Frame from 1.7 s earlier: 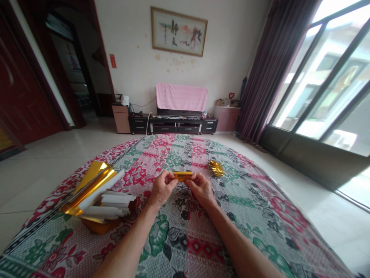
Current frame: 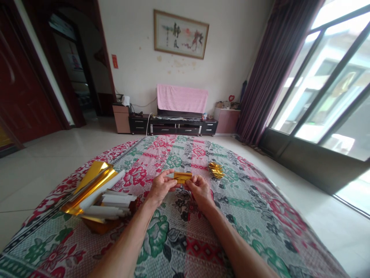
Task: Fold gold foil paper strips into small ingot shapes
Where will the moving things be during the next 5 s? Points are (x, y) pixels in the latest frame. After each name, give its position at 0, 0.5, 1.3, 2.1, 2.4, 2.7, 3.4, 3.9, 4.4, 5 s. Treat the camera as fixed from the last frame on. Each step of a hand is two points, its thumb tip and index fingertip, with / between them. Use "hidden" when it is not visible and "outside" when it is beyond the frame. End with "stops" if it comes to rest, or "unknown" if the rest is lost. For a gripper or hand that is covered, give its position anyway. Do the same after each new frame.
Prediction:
left hand: (178, 180)/(174, 171) (179, 180)/(175, 171) (181, 183)/(181, 183) (181, 182)/(180, 184) (180, 181)/(179, 183) (180, 182)/(181, 183) (181, 184)/(182, 182) (181, 184)/(183, 182) (179, 185)/(181, 181) (179, 179)/(180, 180)
right hand: (187, 180)/(194, 182) (188, 180)/(194, 183) (186, 181)/(191, 181) (184, 183)/(190, 176) (187, 182)/(188, 174) (192, 177)/(190, 172) (189, 181)/(187, 174) (191, 182)/(187, 176) (190, 183)/(189, 177) (186, 183)/(186, 182)

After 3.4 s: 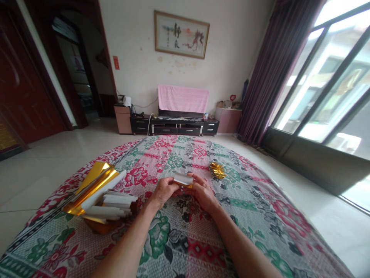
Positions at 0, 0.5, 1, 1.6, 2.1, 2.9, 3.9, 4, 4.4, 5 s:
small gold foil paper sheet with white back: (183, 180) (184, 180) (185, 180) (184, 183) (182, 184) (180, 188) (180, 192) stops
right hand: (190, 182)/(188, 174) (192, 183)/(188, 176) (191, 184)/(190, 177) (187, 184)/(187, 182) (186, 183)/(186, 182) (189, 179)/(186, 185) (185, 182)/(185, 188) (185, 182)/(184, 188) (184, 183)/(184, 189) (183, 185)/(183, 186)

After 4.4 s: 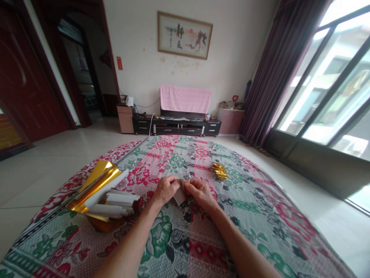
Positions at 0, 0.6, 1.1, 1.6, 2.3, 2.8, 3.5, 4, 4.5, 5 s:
small gold foil paper sheet with white back: (180, 193) (181, 192) (182, 193) (183, 189) (183, 190) (183, 187) (187, 188) stops
left hand: (180, 182)/(181, 185) (182, 182)/(185, 182) (183, 185)/(186, 181) (182, 183)/(185, 177) (182, 185)/(185, 178) (183, 180)/(183, 173) (182, 186)/(184, 173) (184, 188)/(189, 187) (188, 192)/(192, 195) (186, 189)/(189, 194)
right hand: (186, 183)/(186, 190) (185, 185)/(185, 186) (186, 186)/(186, 188) (189, 182)/(189, 186) (186, 185)/(184, 184) (187, 183)/(186, 182) (198, 185)/(189, 178) (200, 182)/(194, 179) (202, 184)/(199, 180) (199, 186)/(192, 184)

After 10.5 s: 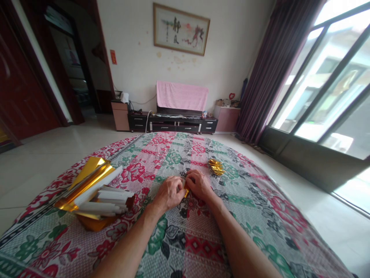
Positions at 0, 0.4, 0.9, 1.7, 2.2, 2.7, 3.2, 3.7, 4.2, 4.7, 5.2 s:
small gold foil paper sheet with white back: (186, 190) (187, 188) (187, 188) (181, 188) (182, 188) (181, 185) (182, 181) (183, 184) (185, 184) (185, 187) (186, 187)
left hand: (183, 190)/(183, 191) (184, 189)/(187, 190) (185, 190)/(188, 190) (181, 194)/(184, 181) (176, 188)/(173, 191) (173, 181)/(173, 184) (174, 179)/(174, 181) (178, 184)/(181, 183) (178, 187)/(186, 186) (181, 187)/(186, 190) (182, 188)/(187, 191)
right hand: (188, 179)/(186, 181) (192, 176)/(189, 177) (193, 181)/(191, 183) (189, 182)/(184, 180) (189, 181)/(186, 182) (188, 180)/(186, 175) (190, 179)/(189, 177) (193, 182)/(189, 178) (196, 182)/(188, 179) (194, 184)/(187, 183) (197, 185)/(190, 188)

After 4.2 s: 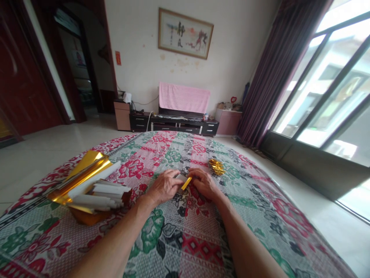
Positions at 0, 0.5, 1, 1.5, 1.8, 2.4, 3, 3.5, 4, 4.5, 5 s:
left hand: (177, 185)/(185, 184) (180, 185)/(185, 188) (180, 186)/(186, 189) (180, 186)/(186, 189) (179, 186)/(188, 188) (176, 186)/(184, 186) (175, 189)/(183, 188) (175, 188)/(181, 188) (174, 189)/(180, 191) (174, 189)/(178, 188) (174, 190)/(180, 192)
right hand: (196, 181)/(187, 177) (194, 182)/(187, 181) (196, 183)/(189, 186) (199, 185)/(193, 186) (197, 183)/(191, 183) (194, 179)/(187, 180) (190, 178)/(184, 179) (189, 178)/(183, 179) (189, 178)/(181, 178) (186, 179)/(182, 180) (191, 176)/(186, 176)

